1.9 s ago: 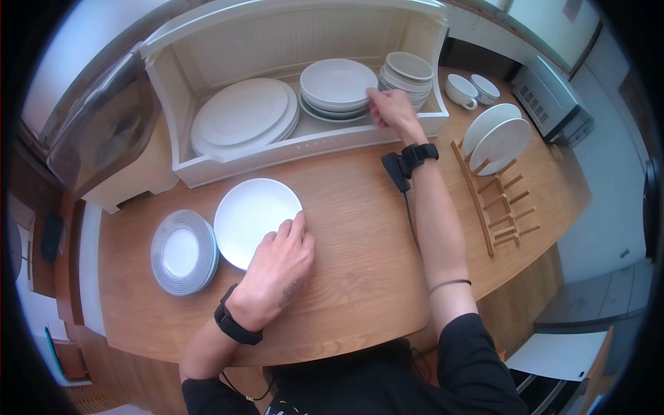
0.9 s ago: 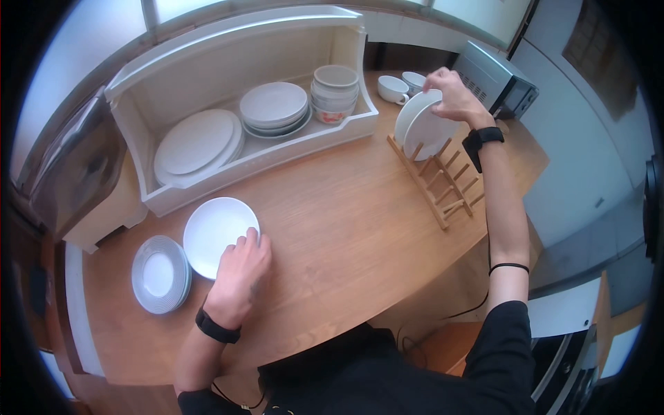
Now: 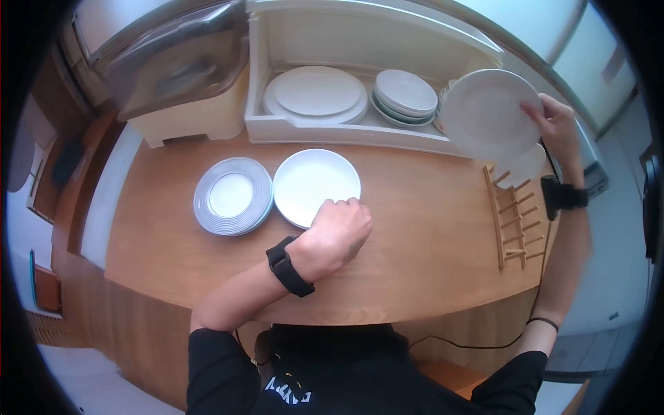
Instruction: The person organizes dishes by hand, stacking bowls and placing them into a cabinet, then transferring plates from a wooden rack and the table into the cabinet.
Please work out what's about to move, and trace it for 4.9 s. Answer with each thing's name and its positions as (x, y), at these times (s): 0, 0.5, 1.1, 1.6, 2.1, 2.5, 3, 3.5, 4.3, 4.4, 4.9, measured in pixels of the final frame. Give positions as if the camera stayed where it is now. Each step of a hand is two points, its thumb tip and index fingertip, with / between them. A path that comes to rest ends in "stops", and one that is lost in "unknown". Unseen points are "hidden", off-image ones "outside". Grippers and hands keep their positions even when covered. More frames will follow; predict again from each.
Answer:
white flat plate: (492, 115) (384, 113) (325, 85) (316, 86) (334, 85) (334, 85) hidden hidden hidden hidden hidden
white flat plate: (519, 166) (519, 166) (519, 166) (519, 166) (521, 165) (532, 154) (358, 91) (323, 81) (320, 85) stops
left hand: (344, 231)/(348, 220) (270, 170)/(267, 158) (283, 176)/(284, 172) (294, 176)/(290, 168) (329, 233)/(334, 160) (325, 234)/(339, 180) (309, 234)/(312, 218) (303, 236)/(307, 213) (254, 217)/(242, 184) (223, 208)/(205, 182) (210, 199)/(208, 200)
right hand: (526, 105)/(528, 108) (425, 103)/(415, 109) (353, 86)/(351, 94) (340, 97)/(352, 110) (536, 138)/(539, 126) (545, 147)/(553, 149) (396, 81)/(393, 89) (350, 83)/(346, 92) (339, 166)/(357, 163) (339, 171)/(348, 170) (344, 164)/(343, 166)

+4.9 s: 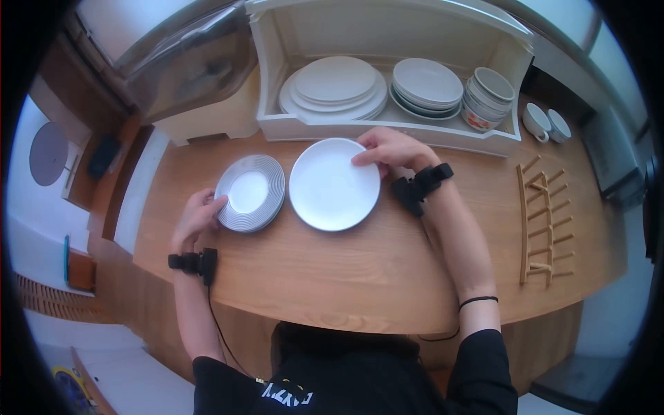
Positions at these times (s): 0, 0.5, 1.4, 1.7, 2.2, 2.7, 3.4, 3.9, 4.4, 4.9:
white shallow plates: (334, 184) (347, 90) (328, 73) (324, 75) stops
stack of small plates with striped-rim top plate: (249, 193) (295, 202) (324, 209) (324, 208) (324, 208) (323, 208) (323, 208) (322, 208) (317, 204) (318, 196)
left hand: (224, 196)/(225, 196) (271, 187)/(274, 181) (299, 190)/(308, 184) (299, 190)/(309, 181) (299, 191)/(309, 183) (300, 189)/(307, 182) (300, 189)/(306, 185) (300, 188)/(304, 187) (293, 186)/(293, 189) (279, 199)/(288, 182)
right hand: (352, 164)/(354, 165) (379, 94)/(376, 101) (351, 76)/(354, 83) (346, 78)/(357, 92) (341, 91)/(362, 104) (357, 96)/(373, 84) (358, 98)/(356, 84) (356, 99)/(356, 86) (326, 166)/(342, 156) (327, 176)/(336, 172)

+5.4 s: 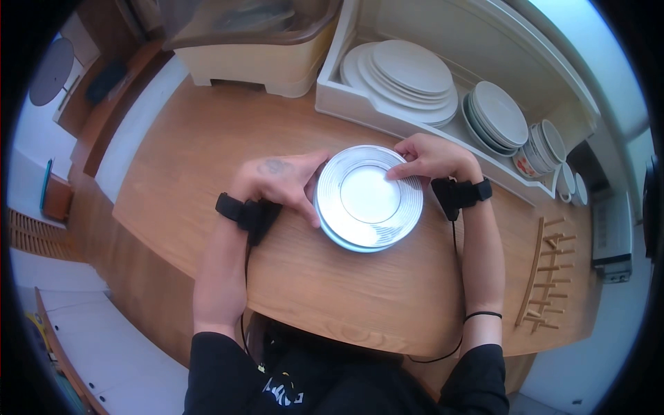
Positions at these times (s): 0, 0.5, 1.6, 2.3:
stack of small plates with striped-rim top plate: (369, 197) (363, 203) (393, 106) (420, 58)
left hand: (319, 226)/(341, 166) (314, 221)/(338, 168) (354, 114)/(349, 78) (404, 55)/(385, 54)
right hand: (387, 175)/(394, 171) (382, 182)/(381, 169) (420, 100)/(409, 97) (445, 58)/(441, 81)

